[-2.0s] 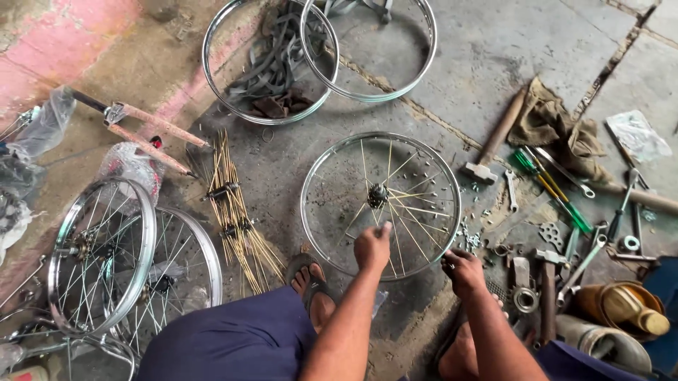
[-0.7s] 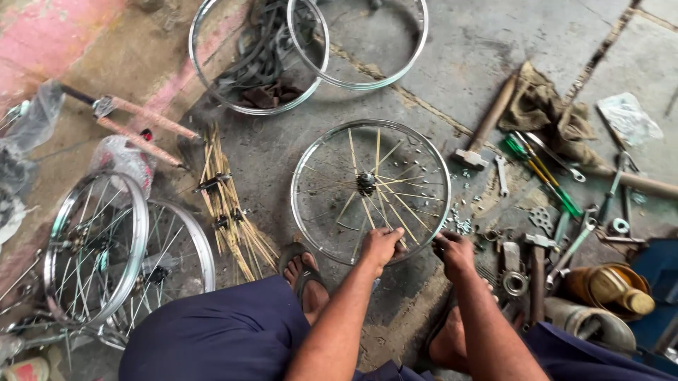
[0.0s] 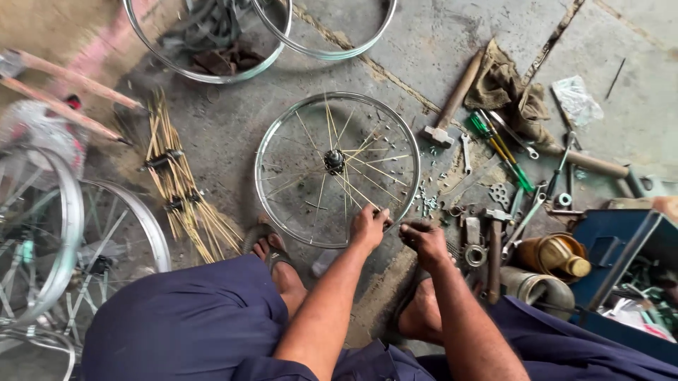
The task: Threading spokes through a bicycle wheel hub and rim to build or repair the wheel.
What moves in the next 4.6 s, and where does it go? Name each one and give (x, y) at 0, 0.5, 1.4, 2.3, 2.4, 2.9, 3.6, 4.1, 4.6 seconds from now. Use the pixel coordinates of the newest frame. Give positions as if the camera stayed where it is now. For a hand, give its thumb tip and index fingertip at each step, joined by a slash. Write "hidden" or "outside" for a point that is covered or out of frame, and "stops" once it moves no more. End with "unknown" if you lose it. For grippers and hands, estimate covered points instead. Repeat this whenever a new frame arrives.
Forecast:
left hand: (387, 211)/(382, 214) (392, 209)/(385, 214) (393, 210)/(386, 207) (382, 219)/(382, 218) (382, 223)/(383, 223) (389, 219)/(383, 220) (389, 216)/(382, 220) (392, 214)/(383, 210) (377, 228)/(368, 227)
right hand: (405, 226)/(404, 223) (402, 224)/(402, 220) (396, 226)/(398, 223) (400, 230)/(399, 225) (400, 231)/(400, 229) (393, 232)/(394, 230) (391, 233)/(390, 230) (390, 229)/(390, 229) (402, 231)/(403, 227)

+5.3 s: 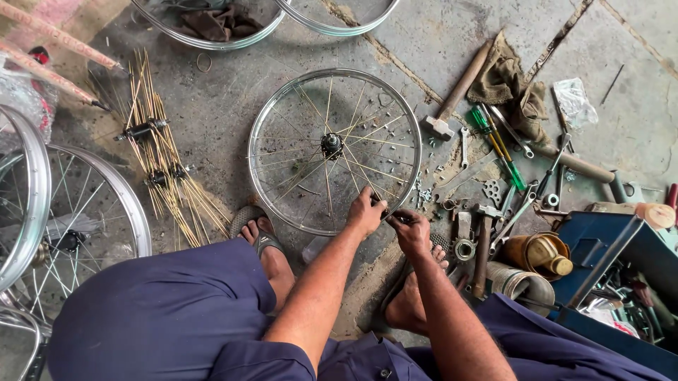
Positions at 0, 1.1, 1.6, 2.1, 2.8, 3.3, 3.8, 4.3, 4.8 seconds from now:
left hand: (384, 202)/(376, 199) (377, 204)/(364, 195) (379, 201)/(366, 192) (380, 200)/(370, 186) (387, 198)/(366, 185) (339, 172)/(325, 162) (341, 170)/(339, 169) (350, 199)/(331, 172) (360, 192)/(353, 193)
right hand: (388, 217)/(389, 213) (383, 217)/(385, 211) (387, 213)/(385, 209) (389, 208)/(392, 211) (388, 209)/(389, 206) (394, 205)/(396, 200) (392, 202)/(394, 197) (389, 199)/(391, 196) (387, 198)/(389, 196)

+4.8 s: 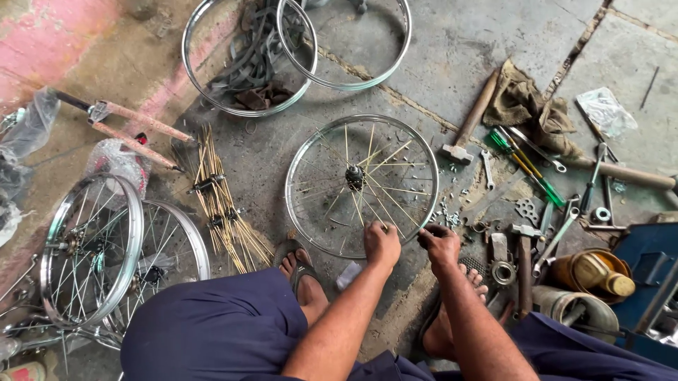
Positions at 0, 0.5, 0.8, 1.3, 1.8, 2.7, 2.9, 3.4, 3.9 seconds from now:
left hand: (391, 225)/(385, 226) (400, 228)/(394, 230) (404, 220)/(397, 224) (401, 221)/(395, 229) (400, 223)/(393, 230) (398, 229)/(390, 226) stops
right hand: (420, 229)/(423, 227) (416, 236)/(417, 233) (417, 239)/(417, 234) (411, 238)/(418, 233) (407, 240)/(414, 235) (394, 241)/(401, 237) (398, 239)/(404, 235) (405, 243)/(403, 240) (410, 241)/(408, 237)

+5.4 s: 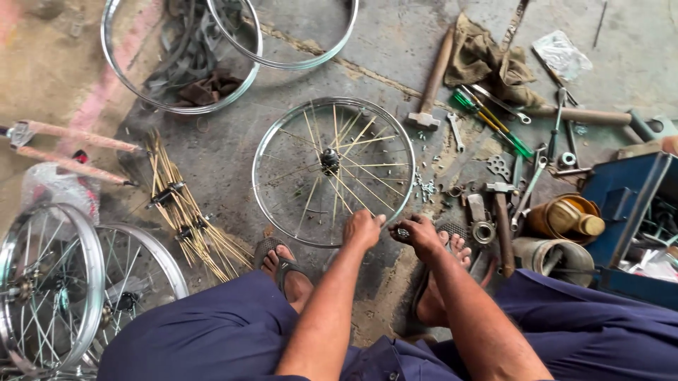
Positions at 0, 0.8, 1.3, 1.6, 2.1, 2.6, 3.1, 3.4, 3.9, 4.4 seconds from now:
left hand: (383, 217)/(370, 221) (354, 227)/(347, 223) (383, 212)/(373, 206) (387, 212)/(375, 203) (385, 210)/(374, 206) (390, 214)/(380, 209) (392, 213)/(371, 198) (388, 210)/(369, 198) (387, 210)/(373, 205) (388, 202)/(368, 193)
right hand: (401, 220)/(403, 215) (396, 218)/(398, 214) (399, 230)/(398, 225) (393, 229)/(402, 225) (390, 226)/(401, 223) (391, 226)/(396, 218) (392, 228)/(394, 217) (388, 225)/(392, 215) (389, 223)/(395, 212) (398, 207)/(395, 206)

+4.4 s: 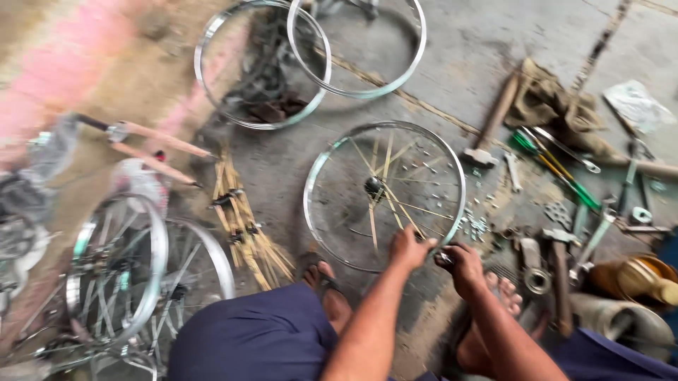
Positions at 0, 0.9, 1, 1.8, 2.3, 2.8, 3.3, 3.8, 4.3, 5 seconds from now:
left hand: (434, 241)/(414, 229) (396, 221)/(383, 212) (395, 216)/(388, 210) (391, 244)/(368, 230) (412, 239)/(408, 241) (423, 232)/(415, 237) (423, 232)/(414, 236) (421, 232)/(415, 236) (422, 233)/(413, 237) (426, 236)/(404, 229)
right hand: (444, 247)/(440, 246) (442, 240)/(445, 238) (441, 240)/(445, 240) (436, 236)/(439, 233) (454, 249)/(451, 237) (444, 249)/(446, 244) (438, 247)/(439, 246) (429, 251)/(432, 246) (429, 249)/(434, 247) (424, 252)/(429, 246)

